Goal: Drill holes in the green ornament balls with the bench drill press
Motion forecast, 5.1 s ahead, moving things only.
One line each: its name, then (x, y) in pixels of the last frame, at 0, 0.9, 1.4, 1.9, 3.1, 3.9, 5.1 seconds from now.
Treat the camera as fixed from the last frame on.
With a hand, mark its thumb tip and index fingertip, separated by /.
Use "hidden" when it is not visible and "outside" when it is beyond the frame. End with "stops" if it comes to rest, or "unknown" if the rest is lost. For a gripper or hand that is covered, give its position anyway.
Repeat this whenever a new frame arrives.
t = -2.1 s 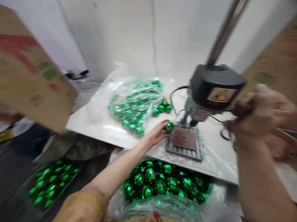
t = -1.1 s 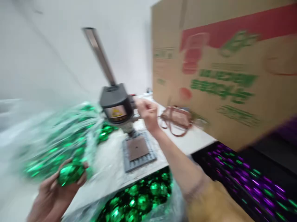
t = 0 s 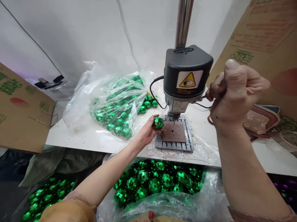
green faceted ornament ball: (158, 123) (172, 124) (175, 127) (175, 127) (175, 127) hidden hidden
drill press lever with red knob: (209, 95) (209, 95) (208, 95) (205, 100) hidden (206, 97) (210, 96)
left hand: (156, 114)/(159, 115) (175, 129)/(172, 119) (178, 132)/(173, 122) (179, 132)/(173, 122) (178, 132)/(172, 122) (153, 149)/(155, 147) (172, 128)/(168, 119)
right hand: (231, 62)/(223, 92) (232, 60)/(228, 89) (230, 61)/(229, 89) (228, 79)/(225, 109) unknown

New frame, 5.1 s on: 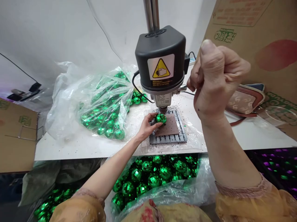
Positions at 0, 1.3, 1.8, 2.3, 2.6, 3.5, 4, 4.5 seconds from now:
green faceted ornament ball: (161, 119) (165, 121) (165, 122) (164, 122) (156, 166) hidden hidden hidden
green faceted ornament ball: hidden hidden hidden hidden hidden hidden (156, 118) (163, 120)
drill press lever with red knob: (188, 86) hidden (186, 93) (188, 90) (190, 88) (186, 85) (189, 86) (189, 86)
left hand: (163, 123)/(158, 114) (169, 126)/(163, 117) (169, 126)/(163, 117) (169, 125)/(162, 117) (158, 171)/(159, 160) unknown

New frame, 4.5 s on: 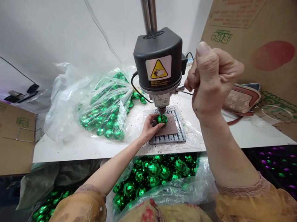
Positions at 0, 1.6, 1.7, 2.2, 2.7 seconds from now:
left hand: (164, 123)/(159, 116) (167, 126)/(162, 117) (167, 126)/(161, 118) (180, 187)/(184, 175) (136, 109)/(138, 105)

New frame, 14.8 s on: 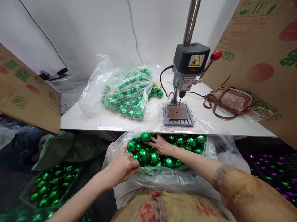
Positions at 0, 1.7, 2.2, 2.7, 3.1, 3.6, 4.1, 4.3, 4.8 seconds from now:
green faceted ornament ball: hidden hidden hidden hidden hidden (158, 103) (169, 107) (170, 107) (174, 107)
clear plastic bag of green balls: (122, 93) hidden (127, 87) stops
wide-open clear bag of green balls: (167, 157) (172, 143) stops
right hand: (153, 151)/(146, 142) (142, 122)/(138, 109) (134, 124)/(126, 115) (130, 127)/(128, 125) (134, 134)/(132, 133) (180, 128)/(174, 127) (220, 68)/(220, 65) (221, 54)/(220, 51) (216, 33)/(210, 47)

